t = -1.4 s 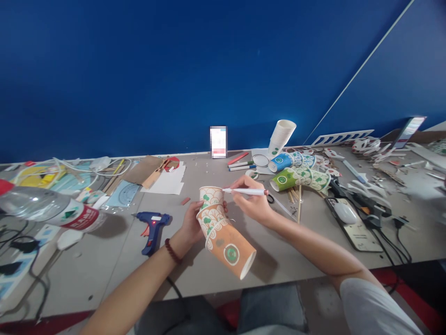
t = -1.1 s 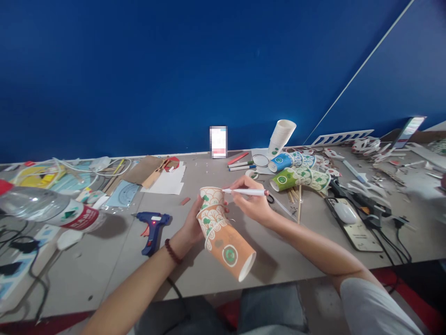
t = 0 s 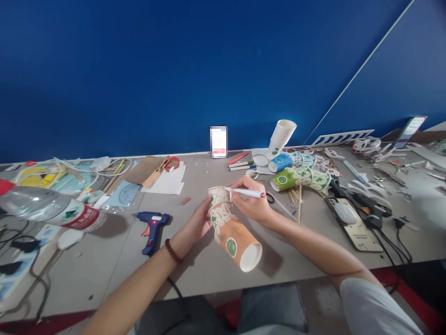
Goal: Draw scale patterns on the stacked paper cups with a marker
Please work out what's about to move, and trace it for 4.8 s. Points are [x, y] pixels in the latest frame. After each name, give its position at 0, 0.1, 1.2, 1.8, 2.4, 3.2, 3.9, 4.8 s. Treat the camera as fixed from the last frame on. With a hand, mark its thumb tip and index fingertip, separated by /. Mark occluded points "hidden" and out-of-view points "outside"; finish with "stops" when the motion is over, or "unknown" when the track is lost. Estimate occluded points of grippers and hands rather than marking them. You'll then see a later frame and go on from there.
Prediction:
stack of paper cups with orange end: [231, 230] [231, 231] [211, 234] [199, 236] [206, 236] [214, 235] stops
left hand: [213, 196]/[226, 195] [214, 196]/[226, 195] [211, 198]/[224, 204] [203, 197]/[219, 195] unknown

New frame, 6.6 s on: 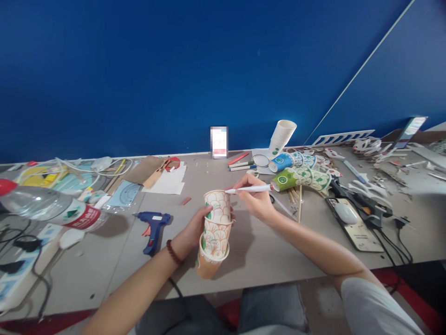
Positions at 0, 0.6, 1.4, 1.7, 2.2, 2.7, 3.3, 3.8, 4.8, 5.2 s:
stack of paper cups with orange end: [215, 235] [215, 234] [214, 234] [215, 233] [208, 237] stops
white marker pen: [249, 189] [251, 191] [247, 189] [247, 189] [245, 191] stops
left hand: [213, 207]/[230, 209] [212, 206]/[228, 205] [214, 202]/[225, 205] [215, 202]/[225, 204] [218, 203]/[226, 203] [223, 202]/[228, 200] stops
right hand: [238, 191]/[239, 192] [236, 193]/[239, 193] [234, 190]/[235, 191] [234, 191]/[235, 191] [232, 193]/[233, 193] stops

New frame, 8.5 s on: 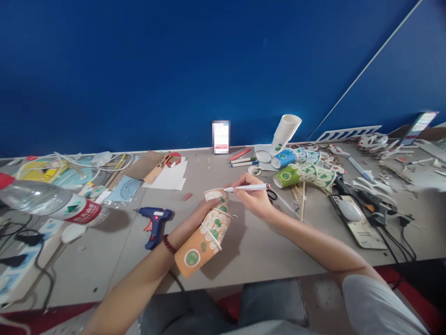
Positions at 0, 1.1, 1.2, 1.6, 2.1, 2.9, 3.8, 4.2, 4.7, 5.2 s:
left hand: [222, 198]/[227, 203] [222, 197]/[229, 198] [223, 197]/[229, 193] [223, 198]/[228, 198] [221, 198]/[226, 200] [220, 198]/[225, 203] [220, 199]/[224, 206] [219, 199]/[224, 206] [216, 195]/[229, 201] [218, 197]/[228, 204]

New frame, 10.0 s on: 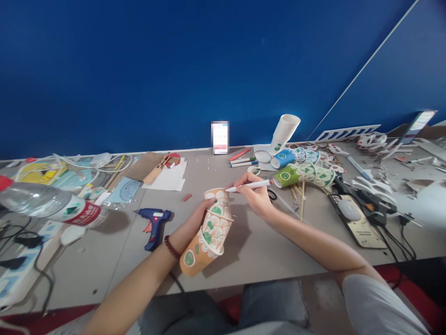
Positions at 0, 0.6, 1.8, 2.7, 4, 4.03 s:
left hand: [216, 200]/[225, 206] [216, 200]/[227, 205] [215, 195]/[231, 199] [217, 194]/[226, 195] [216, 194]/[227, 200] [216, 194]/[227, 199]

